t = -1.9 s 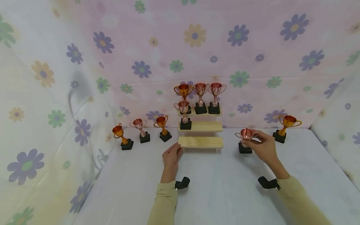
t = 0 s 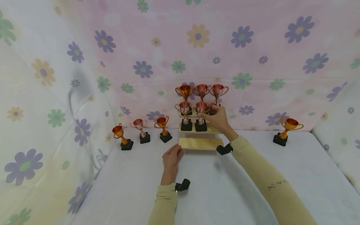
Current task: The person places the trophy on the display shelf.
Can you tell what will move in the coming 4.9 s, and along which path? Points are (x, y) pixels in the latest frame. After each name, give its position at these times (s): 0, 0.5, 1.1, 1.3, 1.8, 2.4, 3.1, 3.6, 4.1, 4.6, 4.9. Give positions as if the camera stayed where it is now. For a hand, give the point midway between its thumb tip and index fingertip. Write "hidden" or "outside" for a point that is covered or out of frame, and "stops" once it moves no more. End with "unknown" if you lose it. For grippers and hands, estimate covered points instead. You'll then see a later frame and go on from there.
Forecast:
small gold trophy: (286, 132) (286, 132) (286, 132) (286, 132) (286, 132) (287, 133) (285, 135) (282, 137) (274, 137) (259, 140) (249, 138)
right hand: (197, 113) (199, 115) (231, 125) (248, 132) (295, 135) (286, 125) (283, 129) (279, 132) (272, 133) (258, 135) (246, 133)

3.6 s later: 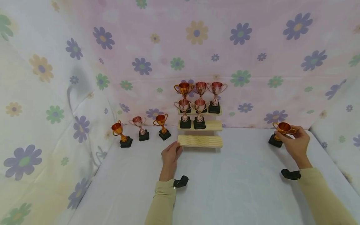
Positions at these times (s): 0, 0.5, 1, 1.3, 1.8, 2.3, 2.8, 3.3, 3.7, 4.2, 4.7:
small gold trophy: (280, 135) (272, 134) (258, 137) (247, 136) (225, 122) (218, 116) (217, 115) stops
left hand: (175, 142) (175, 142) (175, 142) (174, 142) (175, 142) (175, 142) (175, 142) (175, 142) (175, 142) (170, 138) (148, 141)
right hand: (278, 130) (270, 130) (256, 133) (245, 130) (223, 115) (216, 110) (213, 109) (211, 111) (212, 111) (219, 136) (216, 142)

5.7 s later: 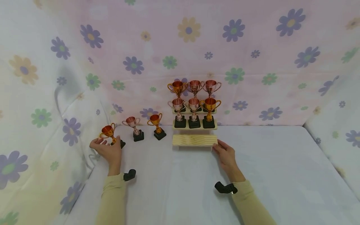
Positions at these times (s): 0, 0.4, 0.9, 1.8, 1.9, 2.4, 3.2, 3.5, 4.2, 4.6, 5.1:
small gold trophy: (113, 137) (113, 138) (113, 139) (134, 139) (140, 138) (170, 135) (203, 132) (208, 130) stops
left hand: (106, 136) (104, 130) (106, 130) (126, 130) (132, 130) (163, 127) (200, 124) (206, 122) (206, 123) (187, 137) (146, 143)

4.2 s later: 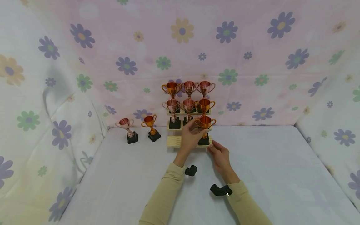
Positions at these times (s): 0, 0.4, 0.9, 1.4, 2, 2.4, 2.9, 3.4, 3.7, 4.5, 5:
small rose-gold trophy: (129, 131) (129, 131) (129, 131) (129, 131) (129, 131) (130, 134) (137, 137) (151, 136) (162, 135) (186, 134) (188, 133)
left hand: (201, 124) (181, 138) (140, 145) (116, 130) (122, 124) (124, 127) (130, 128) (146, 129) (158, 128) (182, 126) (184, 125)

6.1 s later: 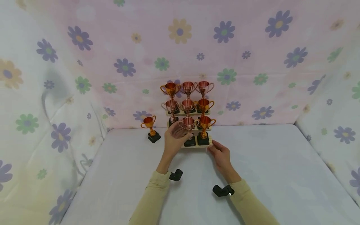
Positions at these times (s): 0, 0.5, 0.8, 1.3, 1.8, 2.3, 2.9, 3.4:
small gold trophy: (151, 129) (151, 129) (151, 129) (151, 129) (151, 130) (151, 133) (165, 137) (175, 137)
left hand: (184, 128) (161, 138) (147, 135) (142, 128) (148, 121) (146, 123) (159, 126) (170, 126)

